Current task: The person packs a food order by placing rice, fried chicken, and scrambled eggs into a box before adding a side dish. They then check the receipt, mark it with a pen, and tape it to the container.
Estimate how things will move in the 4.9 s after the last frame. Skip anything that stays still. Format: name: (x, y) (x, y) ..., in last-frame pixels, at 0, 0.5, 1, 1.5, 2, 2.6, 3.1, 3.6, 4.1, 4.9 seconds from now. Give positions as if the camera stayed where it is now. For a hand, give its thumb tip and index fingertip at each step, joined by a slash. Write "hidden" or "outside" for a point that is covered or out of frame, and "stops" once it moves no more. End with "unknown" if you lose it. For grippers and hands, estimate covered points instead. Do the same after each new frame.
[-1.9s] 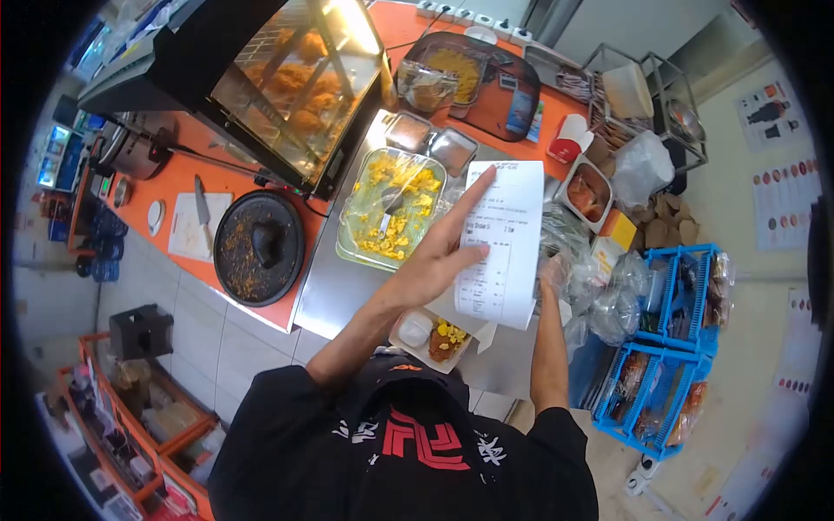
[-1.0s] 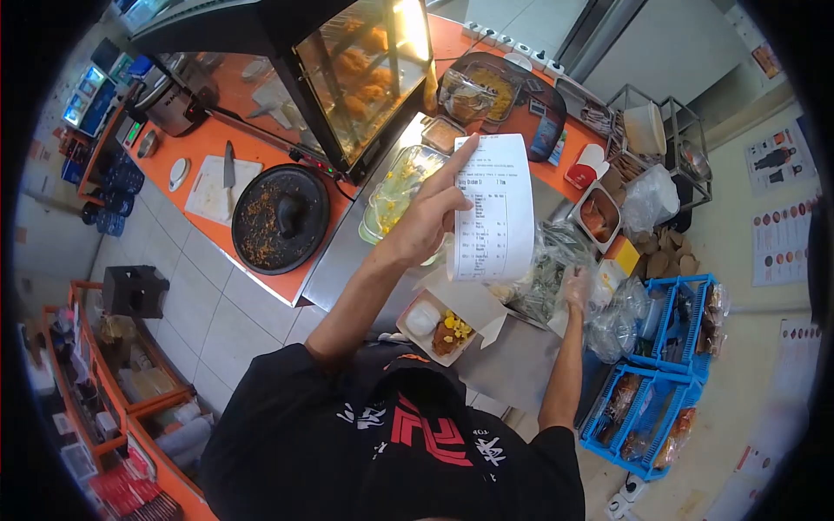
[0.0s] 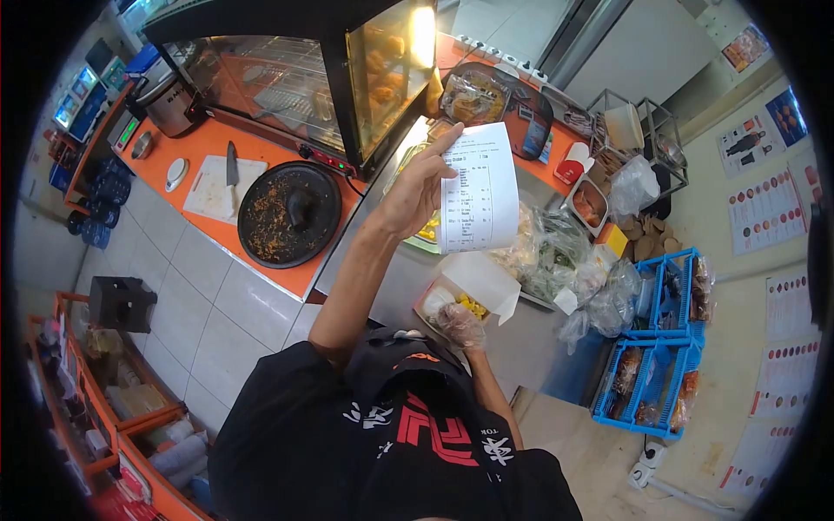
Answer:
white paper receipt: (478, 189) (463, 174) (517, 191) (576, 355) (638, 255) (610, 268) (418, 288) (238, 314) (167, 321) (164, 199)
small takeout box with green and orange lid: hidden hidden hidden hidden hidden (662, 238) (479, 333) (281, 357) (166, 258) (181, 160)
sliding glass door of food warmer: (235, 78) (235, 78) (235, 78) (235, 78) (235, 78) (235, 78) (235, 78) (235, 78) (235, 78) (181, 67)
left hand: (451, 167)/(461, 132) (436, 131)/(468, 127) (508, 172)/(526, 158) (583, 356)/(583, 346) (637, 270)/(632, 218) (605, 264)/(617, 252) (443, 329)/(427, 303) (259, 383)/(266, 391) (160, 287)/(164, 301) (170, 172)/(171, 186)
right hand: (441, 316)/(445, 314) (437, 319)/(445, 316) (506, 309)/(493, 308) (612, 282)/(612, 279) (590, 260)/(597, 265) (640, 261)/(640, 260) (532, 332)/(519, 328) (293, 371)/(299, 358) (186, 279)/(194, 278) (164, 99)/(169, 94)

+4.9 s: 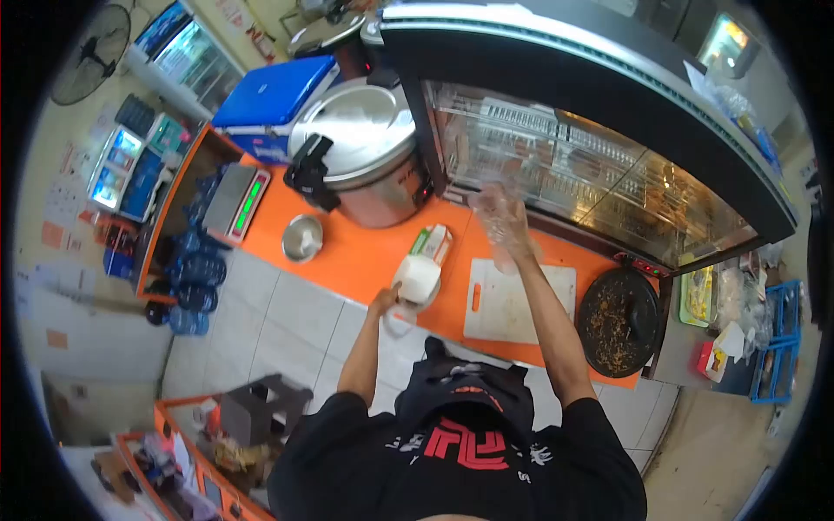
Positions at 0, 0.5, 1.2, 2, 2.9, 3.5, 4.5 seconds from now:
white paper receipt: (399, 320) (370, 237) (510, 145) (411, 269) (562, 182) (549, 150) (501, 286)
steel tray full of fried chicken bites: hidden hidden hidden (532, 258) (605, 331) stops
steel tray partly filled with crispy strips: hidden hidden hidden hidden hidden (564, 121) (503, 158)
sliding glass door of food warmer: (521, 150) (615, 187) (669, 215) stops
left hand: (399, 283)/(398, 299) (391, 191)/(392, 183) (489, 92)/(489, 90) (441, 231)/(445, 228) (582, 118)/(583, 118) (524, 97)/(527, 100) (469, 206)/(475, 211)
right hand: (480, 203)/(484, 193) (454, 151)/(466, 154) (538, 161)/(532, 163) (593, 316)/(586, 309) (619, 388)/(624, 393) (631, 297)/(632, 288) (470, 143)/(483, 84)

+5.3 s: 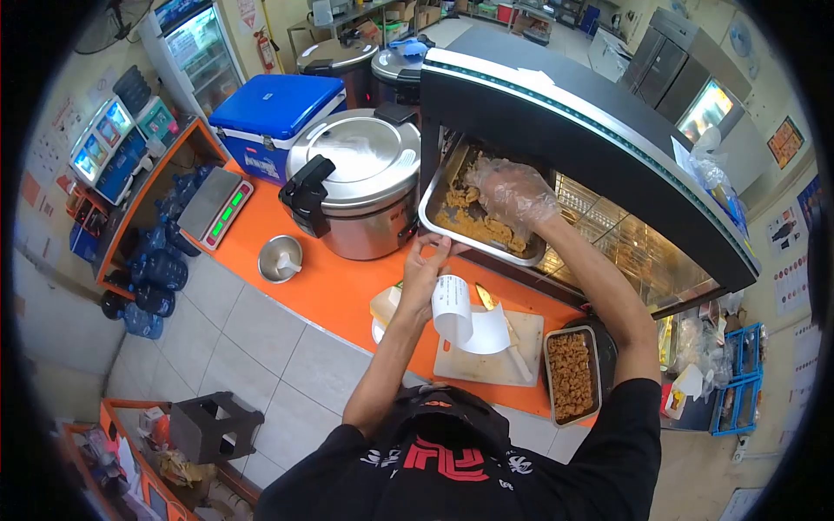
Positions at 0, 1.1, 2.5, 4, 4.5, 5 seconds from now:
white paper receipt: (465, 317) (318, 357) (494, 225) (335, 393) (433, 259) (515, 193)
small takeout box with green and orange lid: (387, 305) (387, 305) (387, 305) (387, 305) (455, 319) (538, 338)
steel tray partly filled with crispy strips: (485, 206) (487, 157) (499, 168) (518, 154) (518, 154) (513, 161)
left hand: (447, 238)/(445, 238) (302, 315)/(303, 296) (483, 165)/(485, 183) (316, 348)/(326, 354) (452, 197)/(459, 200) (500, 155)/(500, 164)
right hand: (490, 191)/(481, 179) (388, 301)/(390, 297) (521, 181)/(524, 178) (438, 244)/(448, 239) (456, 345)/(461, 345) (537, 371)/(535, 375)

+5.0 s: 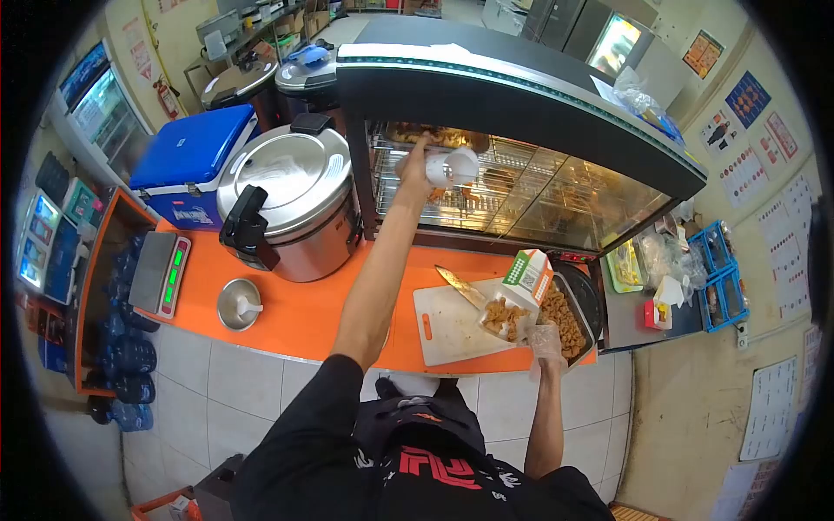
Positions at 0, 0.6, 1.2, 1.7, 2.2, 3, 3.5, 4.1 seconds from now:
white paper receipt: (452, 167) (404, 396) (453, 376) (373, 402) (355, 409) (367, 373) (365, 371) (351, 424)
small takeout box with green and orange lid: (516, 297) (543, 304) (446, 315) (404, 269) (378, 263) stops
steel tray partly filled with crispy strips: (440, 137) (418, 304) (457, 286) (461, 295) stops
small white oval kitchen scale: (370, 335) (370, 335) (370, 335) (370, 335) (366, 327) (393, 334) (382, 329) (367, 324)
left hand: (429, 134)/(430, 143) (399, 351)/(403, 355) (442, 349)/(446, 347) (356, 374)/(364, 373) (330, 381)/(332, 377) (363, 335)/(356, 322) (348, 336)/(342, 334) (318, 395)/(328, 394)
right hand: (526, 328)/(525, 333) (545, 328)/(546, 320) (474, 312)/(483, 298) (403, 295)/(403, 294) (353, 327)/(355, 303) (394, 331)/(379, 322) (377, 321)/(370, 310) (363, 330)/(366, 310)

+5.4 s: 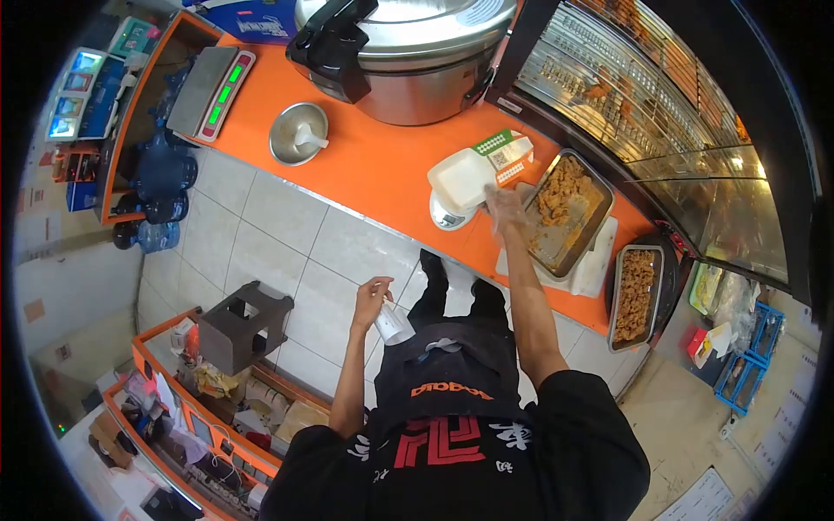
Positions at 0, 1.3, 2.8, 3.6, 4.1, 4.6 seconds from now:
white paper receipt: (394, 324) (390, 314) (436, 268) (425, 290) (379, 335) (389, 334)
left hand: (387, 281)/(393, 280) (385, 271)/(389, 269) (445, 227)/(437, 241) (432, 255)/(427, 267) (363, 302)/(370, 313) (374, 299)/(383, 309)
right hand: (488, 187)/(485, 198) (488, 189)/(490, 199) (535, 218)/(552, 209) (534, 218)/(543, 206) (502, 166)/(503, 162) (476, 187)/(477, 175)

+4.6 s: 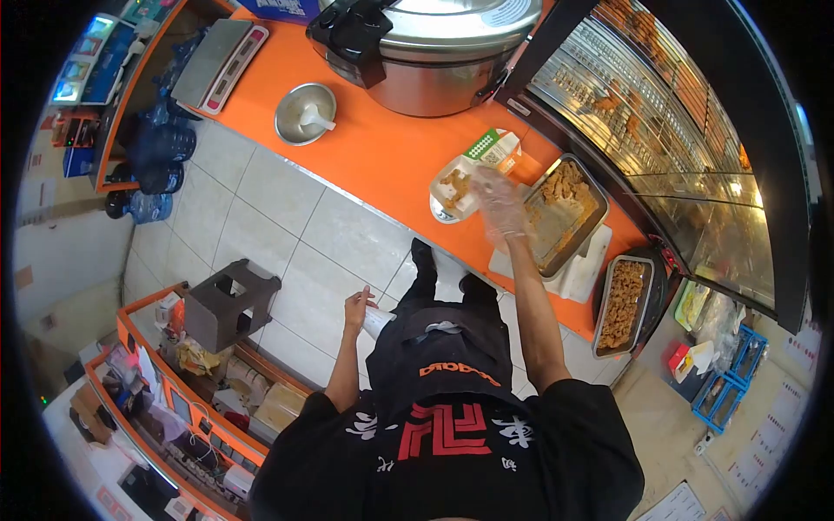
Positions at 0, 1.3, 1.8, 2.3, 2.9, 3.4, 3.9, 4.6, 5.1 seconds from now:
white paper receipt: (378, 322) (371, 332) (366, 330) (367, 335) (371, 333) (360, 340) (370, 327) (371, 324) (371, 314)
left hand: (366, 286)/(373, 296) (355, 302)/(363, 311) (347, 297)/(357, 302) (350, 304)/(359, 311) (351, 301)/(360, 307) (344, 307)/(351, 314) (356, 296)/(363, 303) (352, 293)/(362, 300) (354, 278)/(363, 286)
right hand: (480, 183)/(482, 172) (549, 202)/(547, 199) (546, 202)/(551, 195) (527, 201)/(532, 198) (522, 197)/(527, 192) (552, 191)/(554, 190) (547, 196)/(549, 196) (542, 239)/(530, 251) (529, 249)/(524, 247)

